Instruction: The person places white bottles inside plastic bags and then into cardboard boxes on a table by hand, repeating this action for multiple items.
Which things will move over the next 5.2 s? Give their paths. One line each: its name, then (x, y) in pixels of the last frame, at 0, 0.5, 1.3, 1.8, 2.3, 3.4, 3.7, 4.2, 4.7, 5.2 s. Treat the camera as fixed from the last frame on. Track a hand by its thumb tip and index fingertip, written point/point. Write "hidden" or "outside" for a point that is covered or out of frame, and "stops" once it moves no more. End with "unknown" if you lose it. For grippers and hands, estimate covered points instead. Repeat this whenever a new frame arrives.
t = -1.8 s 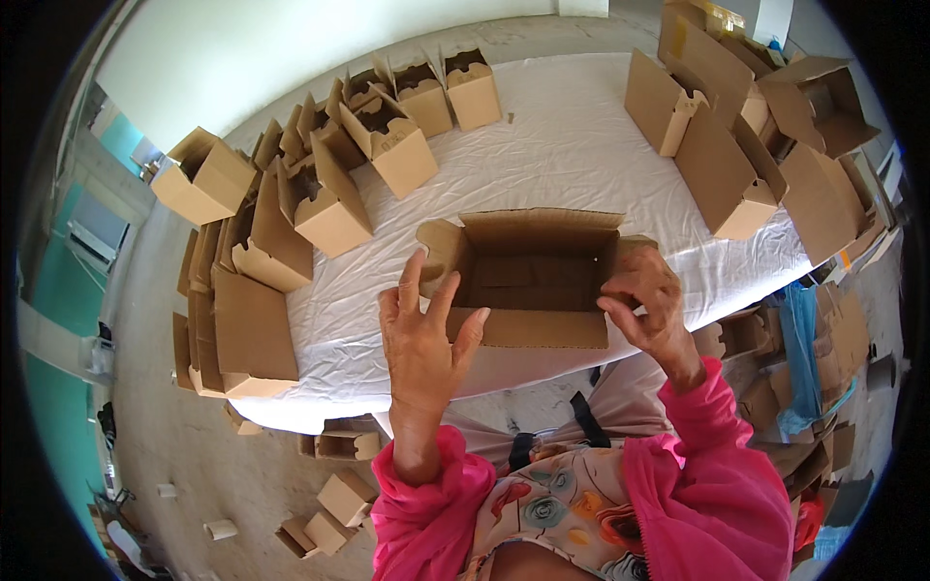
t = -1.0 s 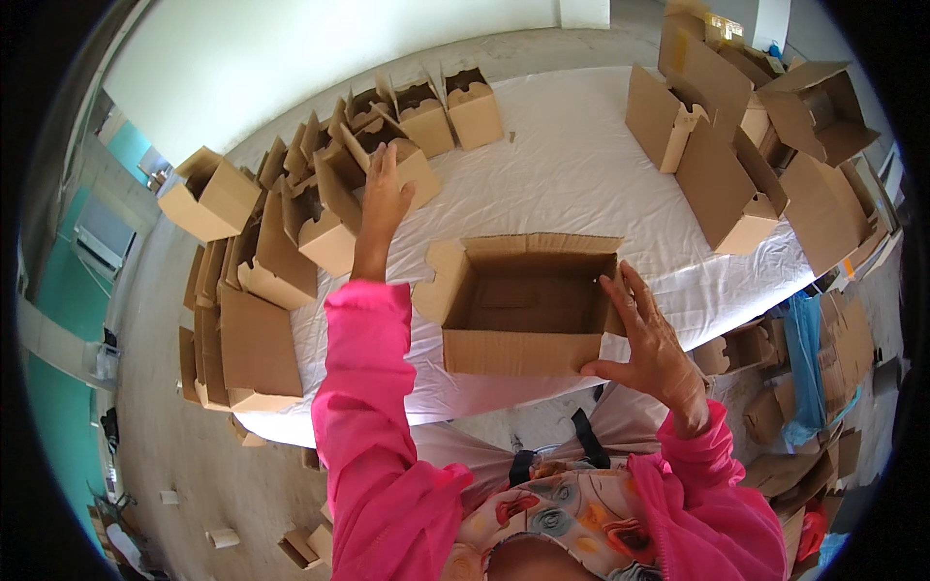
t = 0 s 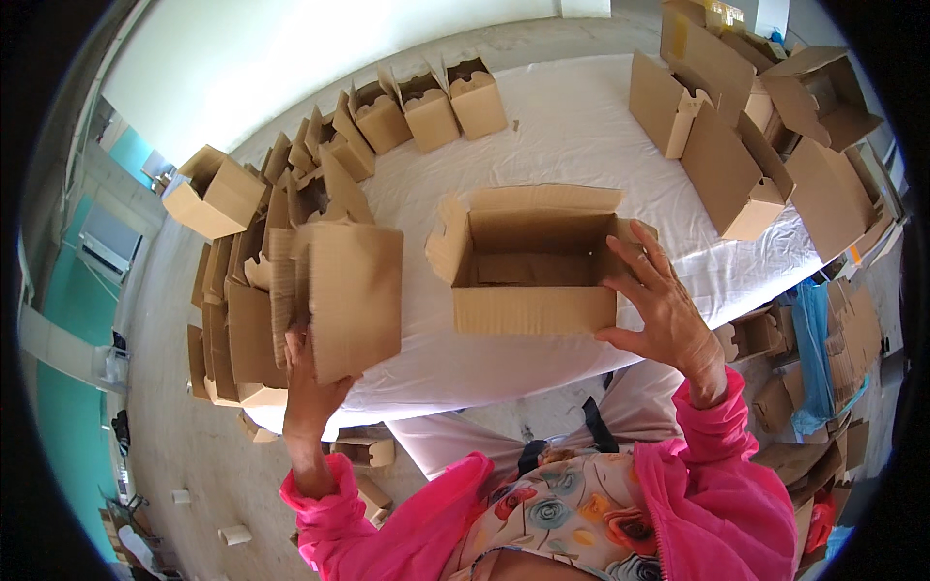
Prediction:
brown cardboard box: (535, 261) (523, 262) (522, 262) (525, 252) (524, 254) (533, 282) (561, 299) (567, 308) stops
brown cardboard box: (341, 298) (355, 299) (352, 319) (346, 293) (332, 291) stops
white bottle with gold band: hidden hidden hidden (342, 319) (213, 328) (543, 285) (530, 295) (563, 327) (563, 327) hidden
crumpled clear plastic bag: hidden hidden hidden (358, 312) (279, 268) stops
left hand: (357, 369)/(335, 323) (326, 368)/(341, 367) (373, 349)/(359, 317) (351, 337)/(333, 302) (241, 385)/(195, 339) (486, 322)/(489, 312) (508, 352)/(508, 343) (507, 350)/(509, 343) (514, 347)/(509, 343) (507, 299)/(469, 248)
right hand: (606, 334)/(609, 288) (597, 329)/(604, 281) (588, 330)/(588, 279) (585, 329)/(585, 277) (573, 332)/(587, 264) (553, 317)/(536, 257) (549, 306)/(529, 276) (589, 284)/(573, 262) (653, 389)/(625, 325) (628, 298)/(667, 234)

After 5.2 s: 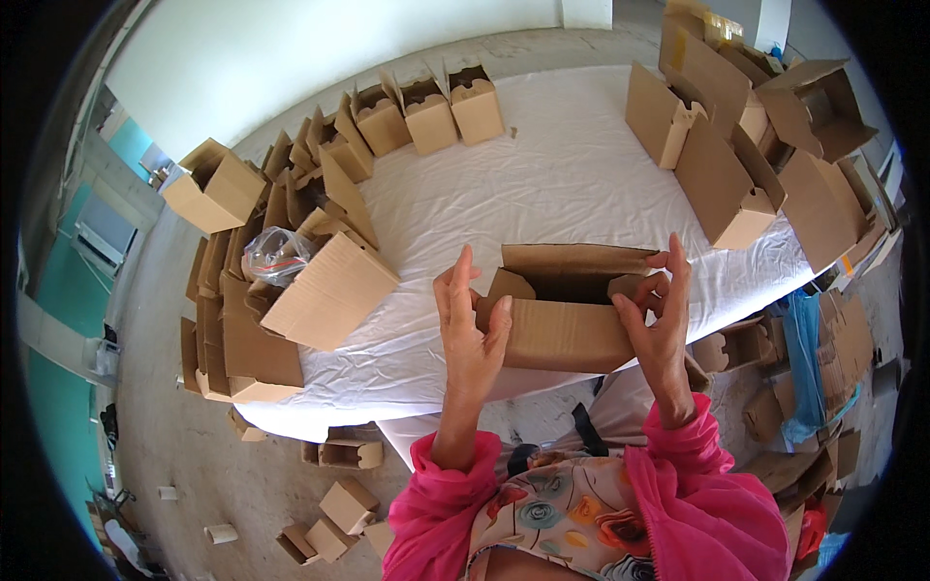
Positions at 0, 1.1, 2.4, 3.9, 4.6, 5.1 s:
brown cardboard box: (564, 311) (620, 222) (689, 189) stops
brown cardboard box: (327, 286) (327, 286) (317, 279) (539, 239) stops
brown cardboard box: (328, 199) (328, 199) (328, 199) (355, 289) (378, 283) (380, 276)
crumpled clear plastic bag: (278, 256) (280, 251) (177, 573) hidden hidden hidden
left hand: (500, 300)/(465, 248) (323, 290)/(295, 263) (294, 449)/(279, 434) (329, 347)/(334, 344) (377, 343)/(367, 329) (378, 309)/(369, 265)
right hand: (619, 301)/(658, 240) (659, 269)/(679, 215) (361, 263)/(342, 226) (543, 295)/(541, 266) (398, 353)/(395, 346) (385, 338)/(384, 331)

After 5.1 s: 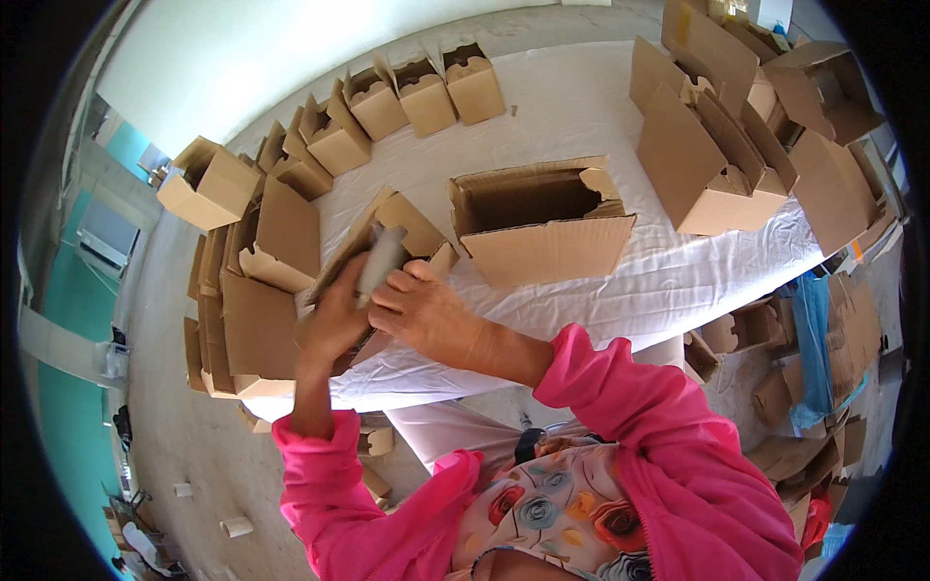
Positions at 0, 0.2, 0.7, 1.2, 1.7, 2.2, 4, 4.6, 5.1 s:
brown cardboard box: (541, 222) (541, 222) (541, 222) (545, 231) (555, 270) (563, 260) (586, 70) (610, 85) (610, 94)
brown cardboard box: (381, 264) (353, 240) (393, 156) (393, 156) (393, 156) (393, 156) (393, 156) (388, 163) (464, 264)
white bottle in clear plastic bag: (378, 266) (362, 275) (471, 205) (522, 193) (548, 290) hidden hidden hidden hidden
left hand: (380, 299)/(370, 253) (347, 297)/(345, 263) (340, 267)/(350, 235) (491, 262)/(480, 250) (504, 308)/(490, 305) (511, 301)/(494, 282) (383, 198)/(363, 153) (363, 192)/(360, 173) (445, 296)/(441, 279)
right hand: (388, 329)/(386, 321) (392, 328)/(379, 298) (463, 208)/(475, 159) (547, 230)/(526, 181) (576, 239)/(554, 221) (627, 275)/(644, 237) (603, 100)/(628, 69) (589, 102)/(608, 72) (557, 230)/(552, 212)

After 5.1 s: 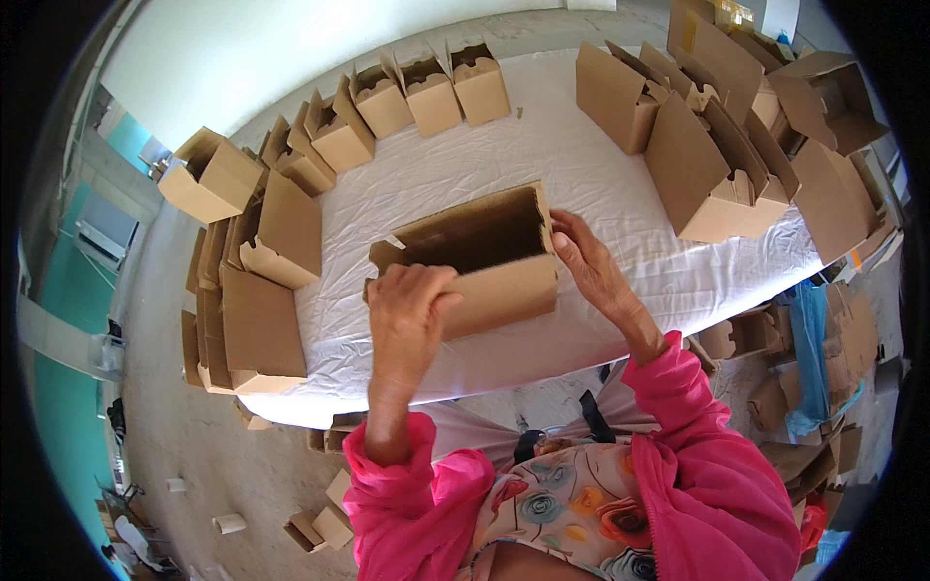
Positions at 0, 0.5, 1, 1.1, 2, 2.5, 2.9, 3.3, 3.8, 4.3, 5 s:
brown cardboard box: (468, 264) (467, 279) (478, 273) (477, 273) (511, 239) (511, 233) (511, 233) (511, 233) (511, 233) (512, 246) (519, 257)
brown cardboard box: (257, 333) (257, 333) (257, 333) (257, 333) (303, 344) (326, 348) (332, 349) (330, 321) (315, 305) stops
white bottle in clear plastic bag: hidden hidden hidden hidden hidden hidden hidden (264, 324) (232, 301) (459, 139) (509, 279)
left hand: (448, 296)/(444, 279) (471, 324)/(466, 317) (334, 329)/(291, 312) (276, 330)/(230, 328) (273, 315)/(280, 298) (335, 316)/(327, 297) (373, 341)/(359, 297) (269, 355)/(252, 294) (170, 326)/(171, 293) (439, 228)/(418, 203) (485, 312)/(463, 308)
right hand: (561, 232)/(555, 214) (529, 316)/(522, 296) (546, 304)/(536, 301) (547, 303)/(536, 300) (574, 275)/(567, 265) (498, 329)/(483, 298) (385, 349)/(376, 330) (374, 318)/(377, 298) (351, 317)/(338, 241) (490, 201)/(493, 142) (585, 246)/(584, 196)

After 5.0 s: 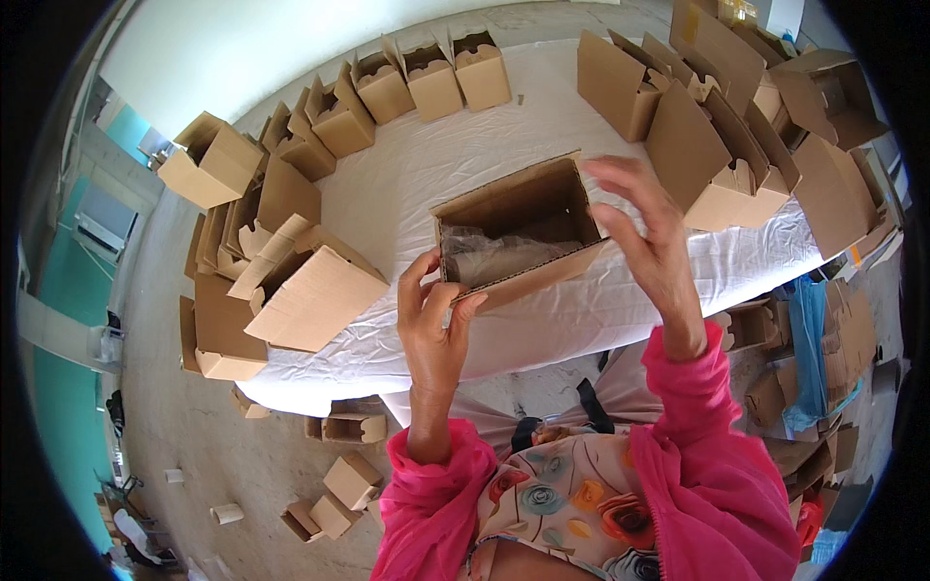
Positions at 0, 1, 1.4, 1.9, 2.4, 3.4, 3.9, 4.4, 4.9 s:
brown cardboard box: (519, 237) (517, 236) (525, 248) (839, 203) (819, 199) (802, 202) stops
brown cardboard box: (310, 288) (310, 288) (310, 288) (310, 288) (310, 288) (484, 237) (491, 236) (494, 232) (550, 203)
brown cardboard box: (211, 161) (211, 161) (211, 161) (211, 161) (211, 161) (211, 161) (204, 171) (182, 154) (345, 281)
left hand: (484, 292)/(462, 288) (457, 248)/(455, 226) (430, 246)/(440, 236) (454, 275)/(456, 265) (318, 290)/(283, 263) (262, 220)/(233, 205) (218, 170)/(203, 152) (200, 203)/(189, 184) (299, 348)/(310, 331)
right hand: (586, 224)/(585, 175) (564, 246)/(564, 199) (577, 301)/(583, 238) (831, 259)/(868, 268) (808, 230)/(835, 225) (529, 291)/(531, 272) (538, 302)/(539, 286) (550, 295)/(545, 278) (592, 267)/(595, 240)

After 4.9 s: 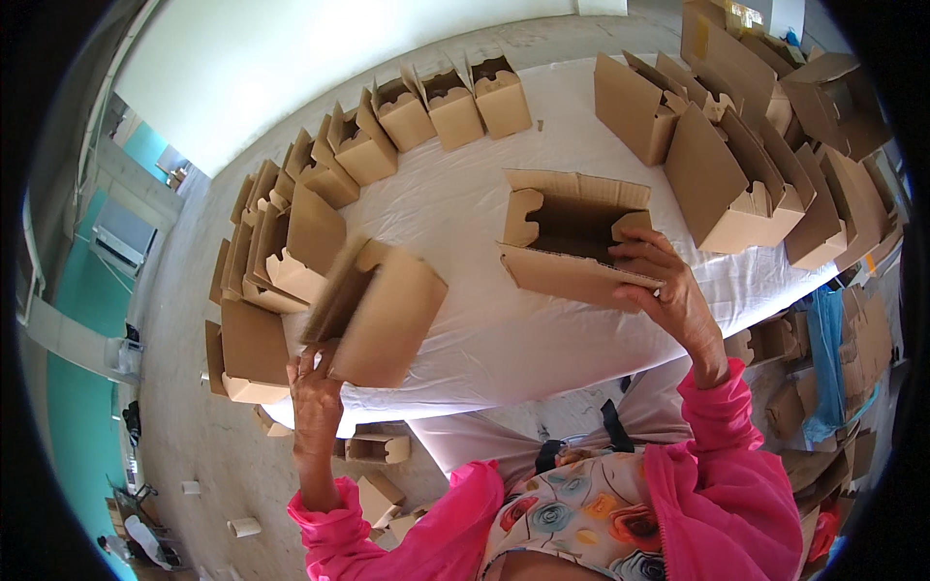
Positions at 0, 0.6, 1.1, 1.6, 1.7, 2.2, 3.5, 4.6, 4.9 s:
brown cardboard box: (575, 238) (585, 245) (585, 245) (585, 245) (585, 245) (585, 245) (587, 271) (607, 304) (632, 300)
brown cardboard box: (375, 312) (373, 309) (374, 312) (360, 326) (356, 319) (340, 307) (354, 312) stops
white bottle in clear plastic bag: hidden hidden hidden (326, 299) (302, 301) (215, 316) (540, 287) (580, 305) (610, 316)
left hand: (330, 377)/(341, 361) (370, 321)/(370, 296) (380, 312)/(377, 281) (326, 325)/(341, 279) (289, 325)/(315, 277) (189, 326)/(188, 302) (544, 313)/(543, 267) (560, 369)/(553, 362) (554, 364)/(549, 360)
right hand: (617, 299)/(619, 272) (590, 378)/(591, 330) (412, 364)/(379, 329) (395, 328)/(390, 323) (390, 327)/(387, 322) (363, 332)/(338, 297) (577, 314)/(564, 248) (610, 345)/(573, 269) (636, 320)/(607, 292)

